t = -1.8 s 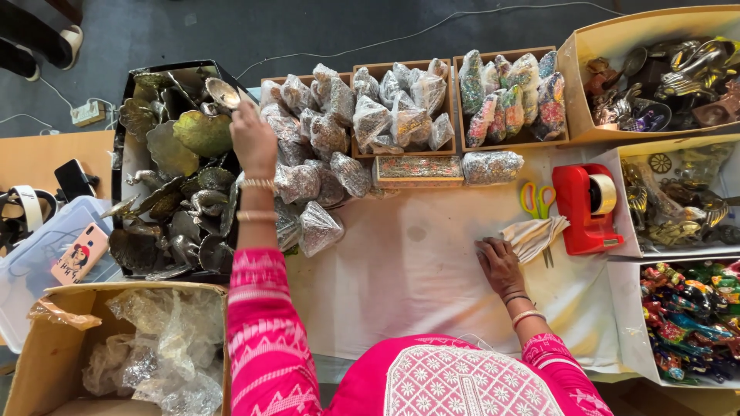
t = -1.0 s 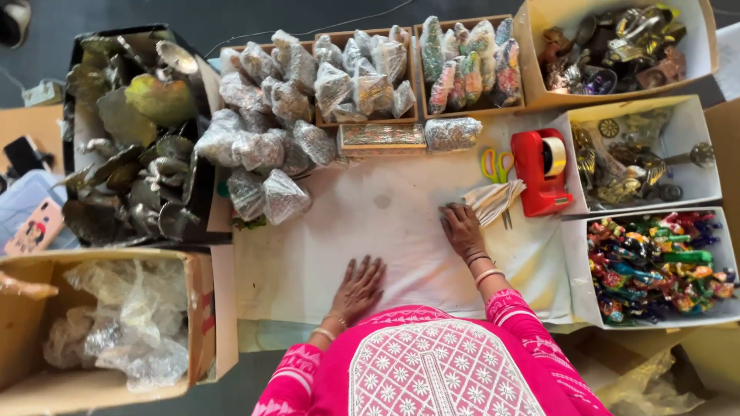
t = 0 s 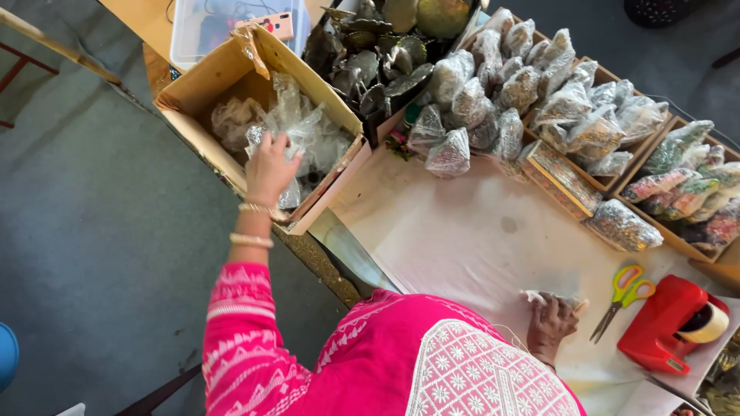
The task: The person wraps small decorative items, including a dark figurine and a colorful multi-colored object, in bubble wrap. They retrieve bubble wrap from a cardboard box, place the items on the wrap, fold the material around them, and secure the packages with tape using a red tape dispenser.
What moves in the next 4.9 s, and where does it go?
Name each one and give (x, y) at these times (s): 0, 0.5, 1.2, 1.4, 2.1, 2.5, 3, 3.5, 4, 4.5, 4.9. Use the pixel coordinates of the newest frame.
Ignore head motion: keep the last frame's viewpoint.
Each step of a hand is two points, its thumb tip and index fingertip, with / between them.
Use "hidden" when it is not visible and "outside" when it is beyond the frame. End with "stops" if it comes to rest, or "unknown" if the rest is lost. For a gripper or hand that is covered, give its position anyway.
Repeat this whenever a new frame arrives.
striped white cloth: (555, 302) (583, 321) stops
clear bubble wrap sheet: (310, 129) (310, 129) (310, 129) (303, 137) (342, 118) (362, 132) (469, 183) (566, 267) (586, 277) (562, 262) (546, 286)
left hand: (300, 154)/(286, 146) (247, 120)/(252, 109) (287, 148)/(283, 141) (277, 153)/(279, 136) (290, 161)/(287, 145) (311, 138)/(312, 132) (439, 182)/(446, 167) (539, 262)/(572, 236) (544, 271)/(575, 243) (525, 243)/(536, 222) (550, 289)/(572, 265)
right hand: (537, 301)/(542, 294) (533, 249)/(534, 241) (327, 134)/(329, 127) (313, 138)/(302, 122) (364, 116)/(362, 92) (403, 132)/(407, 112) (520, 190)/(525, 173) (599, 289)/(623, 289) (626, 295)/(648, 295) (558, 293)/(571, 288) (549, 290)/(546, 284)

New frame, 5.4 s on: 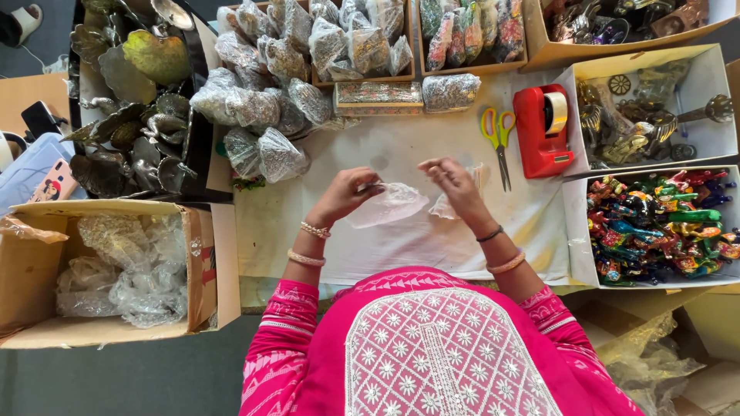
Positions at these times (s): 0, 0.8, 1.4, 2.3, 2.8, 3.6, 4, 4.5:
clear bubble wrap sheet: (390, 203) (388, 196) (393, 180) (392, 176) (391, 177) (398, 171) stops
left hand: (383, 189)/(379, 186) (367, 174)/(365, 176) (353, 168)/(354, 162) (367, 189)/(368, 182) (346, 159)/(343, 152) (383, 204)/(372, 154) (372, 185)/(373, 172) (371, 200)/(360, 162)
right hand: (432, 169)/(424, 168) (427, 168)/(410, 168) (430, 152)/(429, 158) (420, 218)/(416, 195) (428, 152)/(439, 160) (424, 202)/(421, 151) (417, 202)/(417, 189) (427, 202)/(428, 199)

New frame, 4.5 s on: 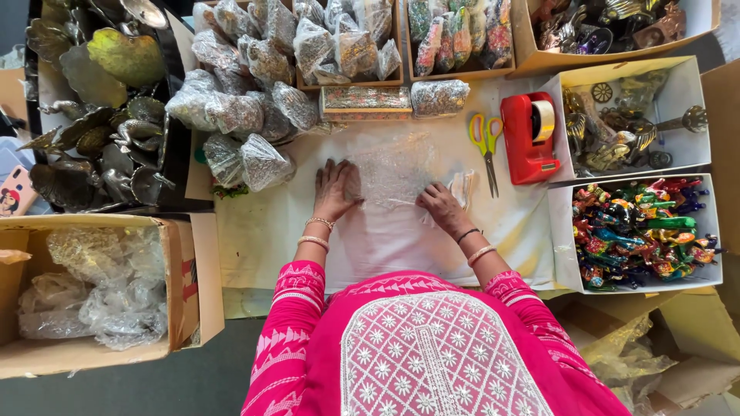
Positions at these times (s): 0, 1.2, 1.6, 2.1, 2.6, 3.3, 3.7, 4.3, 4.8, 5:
striped white cloth: (461, 188) (537, 221) (539, 228) (515, 222) stops
blue painted animal figurine: hidden hidden hidden hidden (657, 224) (657, 224) (655, 228) (673, 228) (428, 171) (410, 168)
left hand: (362, 202)/(351, 164) (405, 207)/(406, 173) (408, 202)/(405, 172) (411, 209)/(407, 175) (411, 207)/(407, 173) (411, 207)/(406, 173) (406, 212)/(401, 177) (409, 210)/(400, 192) (403, 210)/(404, 192) (399, 212)/(403, 193)
right hand: (420, 204)/(421, 202) (513, 224)/(514, 217) (533, 216)/(541, 206) (553, 210)/(557, 204) (623, 230)/(658, 218) (644, 226)/(671, 215) (624, 233)/(652, 231) (644, 226)/(675, 230) (428, 183)/(432, 168) (412, 182)/(415, 165)

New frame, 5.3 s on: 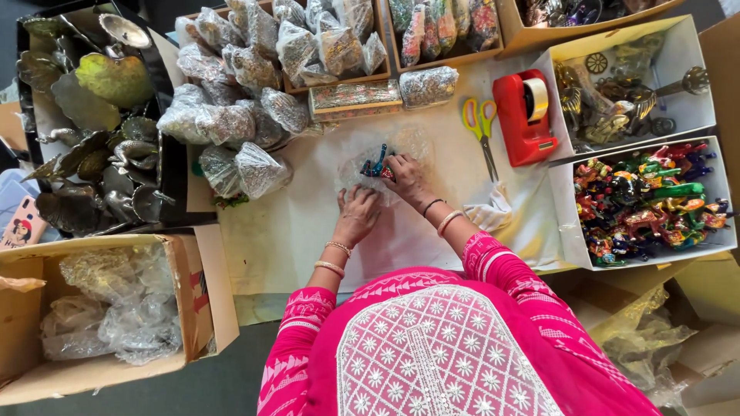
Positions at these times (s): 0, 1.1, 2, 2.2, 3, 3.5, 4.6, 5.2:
striped white cloth: (490, 210) (427, 179) (385, 170) (381, 188) (422, 158) (413, 176) (487, 177) (487, 177)
blue painted animal figurine: (377, 166) (396, 187) (377, 172) (373, 174) (384, 184) (379, 184) (392, 196) (371, 174)
left hand: (379, 211)/(380, 195) (375, 168)/(396, 168) (377, 171)/(383, 162) (361, 169)/(374, 165) (370, 167)/(385, 166) (362, 168)/(371, 164) (379, 182)/(387, 176) (352, 197)/(344, 175)
right hand: (384, 179)/(385, 164) (427, 189)/(418, 174) (382, 184)/(379, 163) (380, 204)/(373, 183) (423, 159)/(416, 159) (436, 146)/(425, 158) (402, 208)/(404, 189) (394, 180)/(380, 162)

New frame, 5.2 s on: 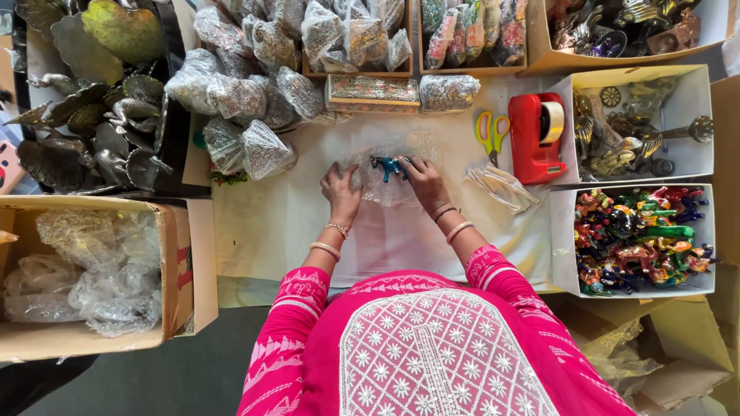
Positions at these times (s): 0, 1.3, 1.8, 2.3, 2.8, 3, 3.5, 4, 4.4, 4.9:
clear bubble wrap sheet: (387, 173) (410, 167) (413, 163) (409, 168) (411, 167) (411, 163) (412, 163) (408, 162) (401, 162) (406, 165)
blue painted animal figurine: (390, 168) (405, 176) (404, 170) (404, 170) (409, 170) (408, 167) (410, 169) (402, 166) stops
left hand: (361, 189)/(357, 165) (387, 173)/(389, 157) (397, 175)/(397, 152) (393, 176)/(395, 162) (397, 178)/(395, 161) (398, 177)/(397, 162) (399, 177)/(398, 161) (397, 175)/(397, 161) stops
right hand: (409, 177)/(399, 157) (403, 192)/(402, 162) (406, 179)/(397, 164) (408, 189)/(412, 166) (421, 197)/(420, 190) (410, 188)/(409, 183) (422, 215)/(422, 194) (410, 175)/(411, 171) (403, 162)/(406, 157) (410, 162)/(409, 155)

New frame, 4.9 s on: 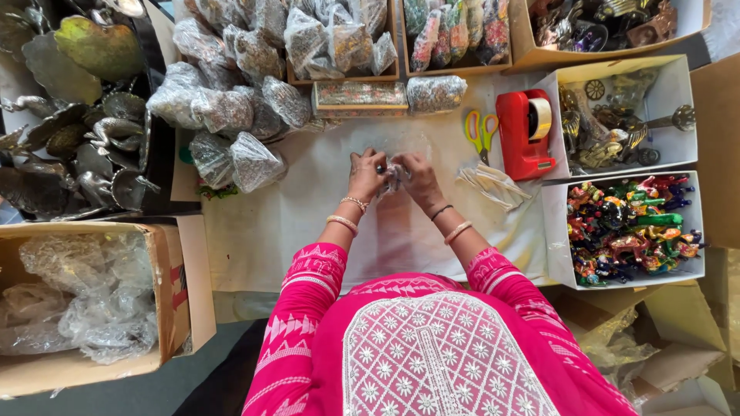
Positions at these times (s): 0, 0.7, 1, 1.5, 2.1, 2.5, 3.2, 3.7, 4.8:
left hand: (388, 173)/(384, 167) (377, 206)/(375, 186) (382, 191)/(382, 188) (391, 196)/(390, 190) (383, 189)/(381, 187) (381, 186)/(377, 165) (384, 186)/(387, 177) (377, 147)/(371, 144) (392, 176)/(389, 173)
right hand: (398, 164)/(396, 158) (392, 178)/(389, 169) (393, 176)/(390, 168) (394, 172)/(392, 166) (393, 179)/(389, 168) (388, 187)/(389, 167) (395, 179)/(391, 167) (401, 175)/(391, 167) (421, 147)/(436, 126)

